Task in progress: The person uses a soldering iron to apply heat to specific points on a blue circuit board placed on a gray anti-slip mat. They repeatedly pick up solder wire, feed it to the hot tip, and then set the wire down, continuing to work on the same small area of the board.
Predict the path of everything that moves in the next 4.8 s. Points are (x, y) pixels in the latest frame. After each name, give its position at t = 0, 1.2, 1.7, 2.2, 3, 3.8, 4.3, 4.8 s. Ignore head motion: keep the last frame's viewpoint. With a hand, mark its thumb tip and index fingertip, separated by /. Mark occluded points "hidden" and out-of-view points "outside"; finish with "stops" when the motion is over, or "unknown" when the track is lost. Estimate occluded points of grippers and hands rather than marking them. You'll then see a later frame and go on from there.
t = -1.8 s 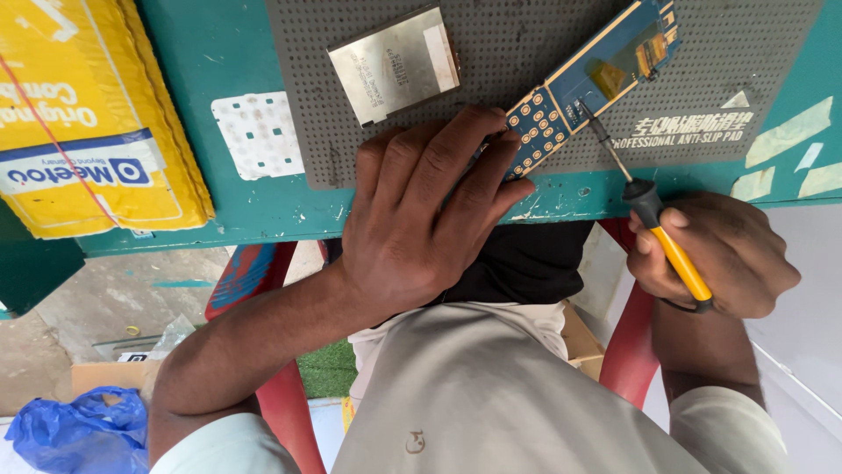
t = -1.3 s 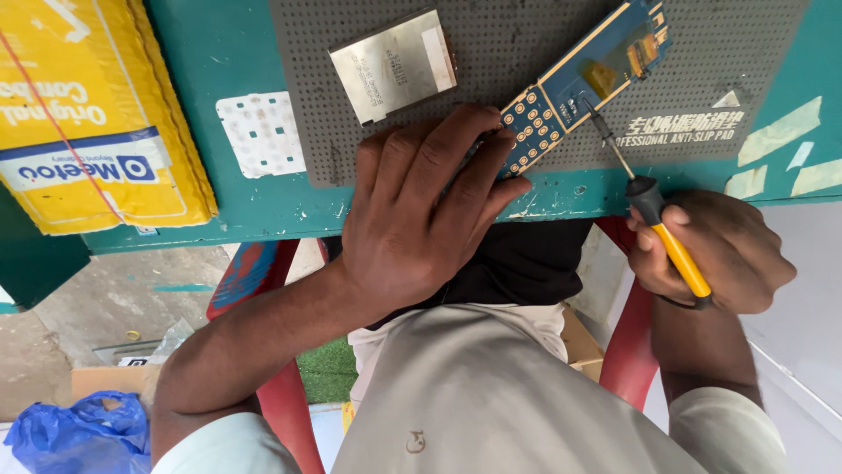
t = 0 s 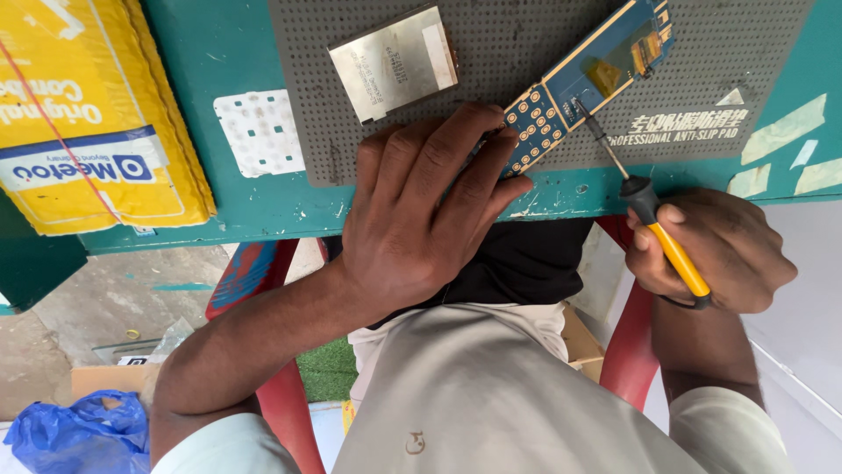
right hand: (637, 226)/(669, 208) (648, 213)/(672, 208) (642, 218)/(667, 207) (640, 212)/(667, 203) (639, 213)/(668, 204) (639, 214)/(668, 205) (640, 214)/(667, 204) (651, 215)/(677, 202)

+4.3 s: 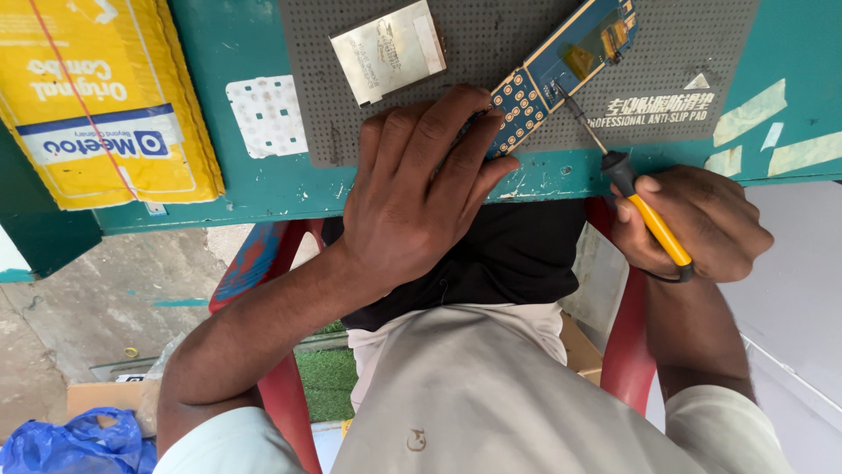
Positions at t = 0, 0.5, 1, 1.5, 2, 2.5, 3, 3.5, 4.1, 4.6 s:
yellow and black soldering iron: (620, 175) (627, 173) (619, 175) (617, 176) (708, 139) (825, 91) (618, 227) (580, 221) (556, 198) (553, 173)
blue phone circuit board: (547, 79) (545, 80) (546, 83) (543, 83) (547, 82) (528, 80) (550, 47) stops
left hand: (505, 172)/(487, 117) (507, 175)/(486, 119) (514, 175)/(487, 122) (513, 178)/(486, 123) (511, 174)/(488, 124) (499, 167)/(476, 123) (594, 270)/(596, 215) (585, 253)/(598, 212) (565, 222)/(577, 184) (551, 210)/(564, 177)
right hand: (621, 196)/(645, 187) (631, 196)/(654, 184) (624, 197)/(648, 184) (621, 200)/(644, 185) (823, 213)/(819, 183) (823, 123)/outside (593, 247)/(602, 246) (575, 251)/(563, 250) outside outside

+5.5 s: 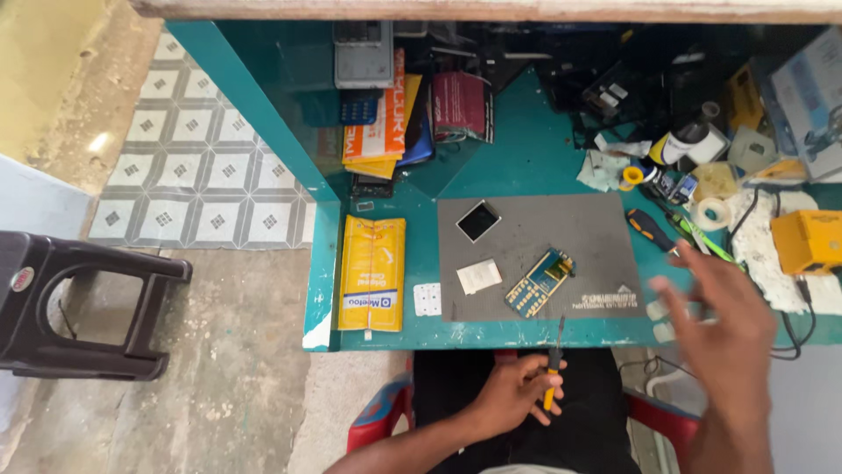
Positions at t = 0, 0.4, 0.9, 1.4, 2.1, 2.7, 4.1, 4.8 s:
right hand: (653, 294)/(689, 259) outside outside outside outside outside outside (741, 286)/(746, 277)

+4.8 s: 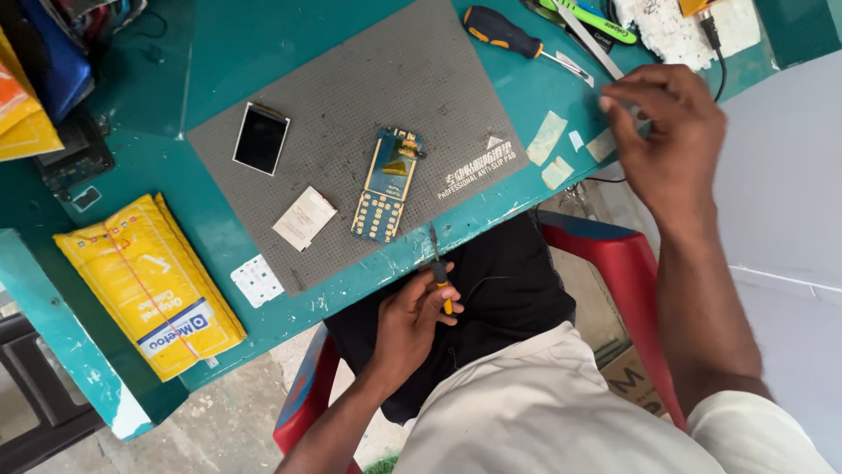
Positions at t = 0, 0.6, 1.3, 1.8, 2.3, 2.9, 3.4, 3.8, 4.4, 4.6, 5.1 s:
small metal scalpel blade: (574, 66) (574, 66) (584, 174) (440, 231) (393, 234) (385, 214) (394, 222) (384, 240) (397, 223) (395, 234) (393, 234)
left hand: (448, 292)/(450, 267) (446, 290)/(448, 266) (446, 290)/(446, 264) (441, 288)/(444, 265) (441, 287)/(444, 272) (441, 286)/(442, 269) (444, 287)/(438, 271) (447, 289)/(436, 270) (453, 292)/(433, 278) stops
right hand: (611, 102)/(614, 87) (581, 126)/(583, 104) (597, 176)/(594, 175) (507, 209)/(503, 197) (454, 206)/(455, 194) (457, 200)/(454, 197) (456, 208)/(452, 202) (452, 213)/(449, 209) (458, 205)/(454, 203) (454, 211)/(451, 205) (452, 209)/(451, 203)

